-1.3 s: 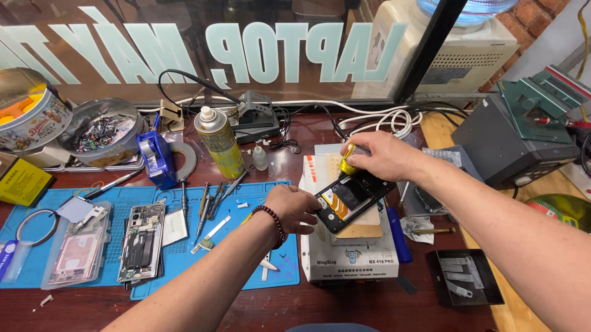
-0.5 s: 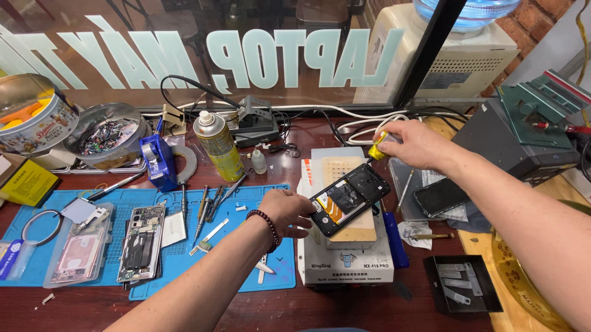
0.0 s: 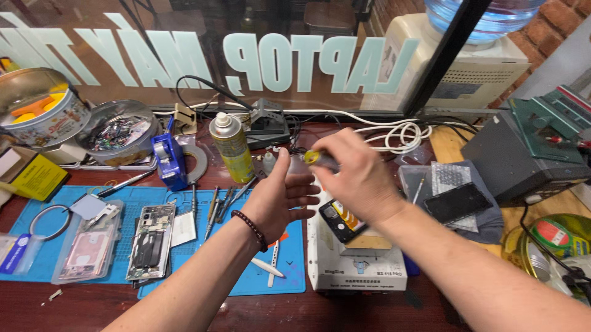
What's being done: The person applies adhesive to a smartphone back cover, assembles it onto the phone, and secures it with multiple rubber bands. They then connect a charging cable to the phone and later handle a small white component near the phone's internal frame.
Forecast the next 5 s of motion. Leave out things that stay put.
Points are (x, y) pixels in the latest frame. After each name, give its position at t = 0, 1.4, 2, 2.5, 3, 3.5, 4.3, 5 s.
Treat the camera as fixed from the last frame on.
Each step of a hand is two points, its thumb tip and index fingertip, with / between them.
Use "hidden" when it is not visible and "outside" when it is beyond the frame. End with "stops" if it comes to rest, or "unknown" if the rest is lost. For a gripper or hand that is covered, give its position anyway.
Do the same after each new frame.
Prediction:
rolled-up yellow glue tube: (316, 159) (268, 156) (329, 167) (334, 168) (328, 175) (318, 175) (298, 181) (283, 181)
small white glue cap: hidden (307, 123) (349, 120) (351, 128) (348, 134) (339, 143) (314, 168) (304, 173)
left hand: (285, 154)/(310, 180) (280, 153)/(284, 152) (331, 159)/(333, 152) (332, 164)/(333, 157) (329, 169)/(331, 162) (325, 176)/(323, 166) (313, 191)/(311, 181) (299, 191)/(287, 174)
right hand: (317, 169)/(318, 150) (319, 114)/(317, 114) (359, 108)/(358, 108) (360, 118)/(359, 118) (358, 124)/(357, 124) (340, 131)/(344, 131) (320, 165)/(321, 163) (307, 163)/(308, 175)

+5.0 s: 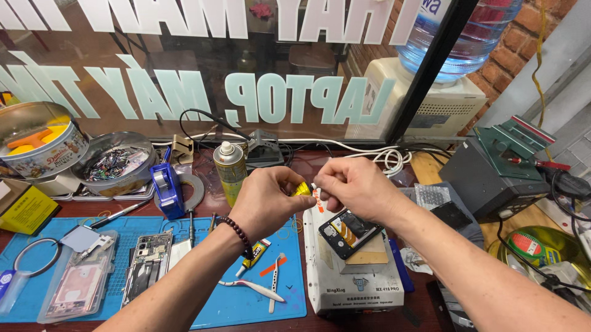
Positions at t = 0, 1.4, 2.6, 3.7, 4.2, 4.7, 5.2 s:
rolled-up yellow glue tube: (301, 190) (210, 223) stops
black smartphone body: (352, 229) (352, 229) (352, 229) (358, 220) (358, 216) (351, 225) (362, 207)
teal phone back cover: (449, 217) (449, 217) (368, 167) (362, 217) (361, 213) (352, 224) (363, 206)
left hand: (312, 203)/(299, 189) (253, 213)/(249, 207) (358, 153)/(369, 171) (365, 246)/(346, 217) (369, 240)/(343, 203) (358, 207)/(356, 210) (357, 174)/(362, 182)
right hand: (317, 178)/(318, 189) (447, 233)/(448, 234) (366, 208)/(362, 206) (378, 207)/(376, 203) (382, 205)/(379, 202) (388, 201)/(384, 197) (389, 177)/(380, 179)

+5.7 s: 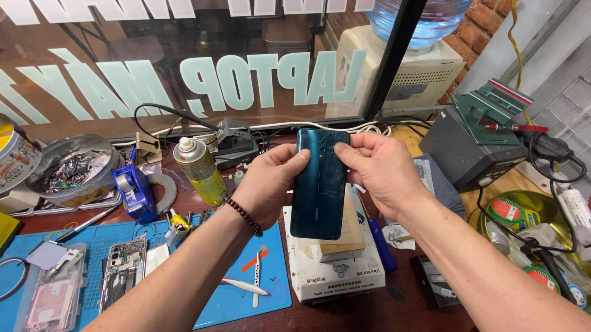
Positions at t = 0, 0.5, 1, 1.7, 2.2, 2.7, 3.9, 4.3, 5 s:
black smartphone body: (319, 185) (311, 193) (300, 188) (293, 191) (273, 178) (217, 204) (168, 228) (170, 234) (250, 220)
teal phone back cover: (319, 184) (312, 192) (302, 187) (296, 189) (274, 177) (217, 203) (165, 227) (167, 233) (251, 219)
left hand: (307, 153)/(315, 158) (293, 148)/(303, 154) (283, 142)/(289, 151) (276, 149)/(289, 154) (263, 168)/(269, 163) (214, 182)/(221, 183) (161, 207)/(180, 210) (165, 212)/(182, 214) (253, 189)/(274, 198)
right hand: (340, 145)/(332, 145) (329, 150)/(322, 150) (316, 142)/(311, 148) (308, 144)/(303, 148) (275, 151)/(275, 159) (241, 203)/(244, 214) (288, 217)/(289, 213) (272, 200)/(274, 197) (360, 197)/(358, 181)

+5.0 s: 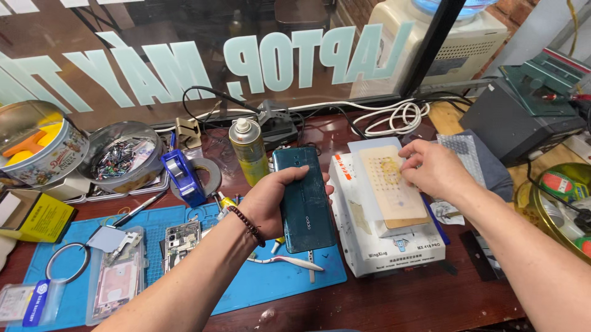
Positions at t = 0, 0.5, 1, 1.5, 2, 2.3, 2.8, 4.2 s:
black smartphone body: (305, 199) (314, 199) (342, 191) (343, 181) (297, 130) (300, 137) (312, 167) (331, 199)
teal phone back cover: (305, 198) (314, 198) (342, 190) (343, 180) (298, 129) (300, 136) (312, 166) (331, 198)
yellow rubber band: (391, 167) (383, 166) (390, 129) (358, 114) (302, 134) (296, 137) (310, 167) (333, 198)
yellow rubber band: (392, 178) (392, 178) (392, 178) (392, 178) (392, 178) (392, 178) (388, 178) (377, 153)
left hand: (306, 168)/(326, 176) (317, 169)/(336, 177) (350, 160)/(367, 166) (349, 139)/(368, 138) (284, 104)/(297, 107) (276, 117)/(290, 114) (292, 142)/(304, 138) (333, 164)/(344, 166)
right hand: (406, 175)/(402, 159) (394, 168)/(387, 162) (392, 138)/(390, 140) (367, 121)/(362, 122) (316, 178)/(322, 174) (325, 222)/(321, 195) (390, 184)/(391, 175) (383, 151)/(386, 148)

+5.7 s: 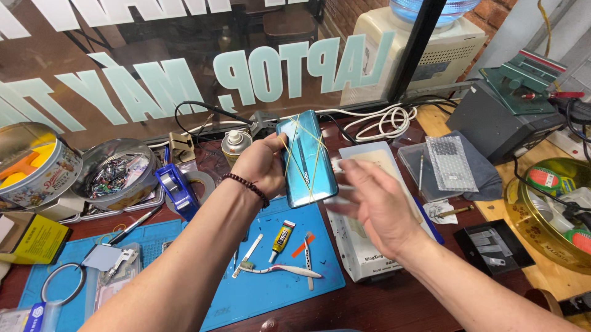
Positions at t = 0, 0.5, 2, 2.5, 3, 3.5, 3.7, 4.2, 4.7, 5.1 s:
black smartphone body: (307, 160) (310, 154) (329, 173) (335, 182) (336, 185) (339, 185) (334, 180) (330, 180) (332, 178) (326, 179)
teal phone back cover: (307, 159) (308, 154) (328, 174) (334, 183) (335, 187) (338, 186) (334, 180) (330, 179) (332, 177) (326, 178)
yellow rubber band: (307, 163) (307, 157) (325, 175) (329, 185) (330, 189) (334, 187) (329, 181) stops
yellow rubber band: (304, 157) (306, 149) (320, 170) (324, 180) (326, 186) (329, 182) (332, 177) (329, 177) (331, 173) (326, 171)
small white wiping cloth: (440, 212) (440, 212) hidden hidden hidden hidden hidden hidden (430, 211) (447, 160)
left hand: (285, 133)/(298, 130) (291, 126)/(300, 129) (306, 132)/(319, 135) (318, 155)/(321, 153) (316, 168)/(316, 161) (316, 162)/(320, 155) (307, 157)/(308, 155) (327, 165)/(337, 167) (325, 164)/(334, 166) (320, 164)/(330, 165)
right hand: (348, 176)/(336, 168) (319, 194)/(322, 177) (335, 156)/(327, 140) (336, 166)/(328, 153) (338, 174)/(337, 162) (344, 166)/(344, 157) (335, 193)/(341, 128) (380, 157)/(385, 145) (424, 205)/(444, 200) (450, 152)/(452, 144)

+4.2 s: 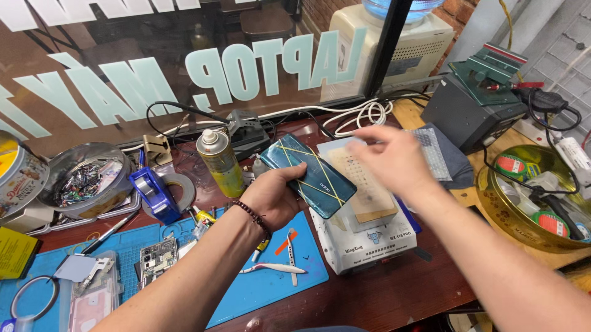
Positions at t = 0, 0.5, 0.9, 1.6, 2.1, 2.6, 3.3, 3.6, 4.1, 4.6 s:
black smartphone body: (307, 176) (310, 174) (304, 175) (191, 189) (176, 191) (186, 179) (190, 167) (205, 169) (235, 175) (236, 177)
teal phone back cover: (307, 175) (310, 173) (304, 174) (191, 189) (175, 191) (186, 179) (190, 167) (205, 169) (235, 175) (236, 177)
yellow rubber band: (309, 176) (310, 177) (305, 177) (191, 191) (173, 194) (187, 183) (192, 173) (210, 175) (238, 180) (237, 180)
yellow rubber band: (306, 172) (306, 170) (300, 168) (186, 183) (169, 186) (181, 176) (190, 176) (205, 175) (231, 176) (232, 173)
small white wiping cloth: hidden (408, 202) (422, 152) (199, 140) (207, 135) (169, 146) (233, 192) (238, 169) (225, 117) (230, 112)
left hand: (304, 161)/(314, 162) (302, 160)/(311, 161) (297, 161)/(307, 161) (175, 171)/(188, 171) (164, 169)/(180, 170) (172, 156)/(180, 154) (182, 144)/(191, 144) (199, 145)/(204, 144) (232, 150)/(235, 146) (230, 152)/(239, 155)
right hand: (355, 150)/(360, 139) (402, 197)/(421, 191) (424, 144)/(425, 136) (208, 127)/(206, 122) (219, 133)/(216, 129) (184, 151)/(190, 152) (224, 174)/(231, 176) (230, 170)/(238, 173) (240, 119)/(244, 119) (245, 111)/(239, 119)

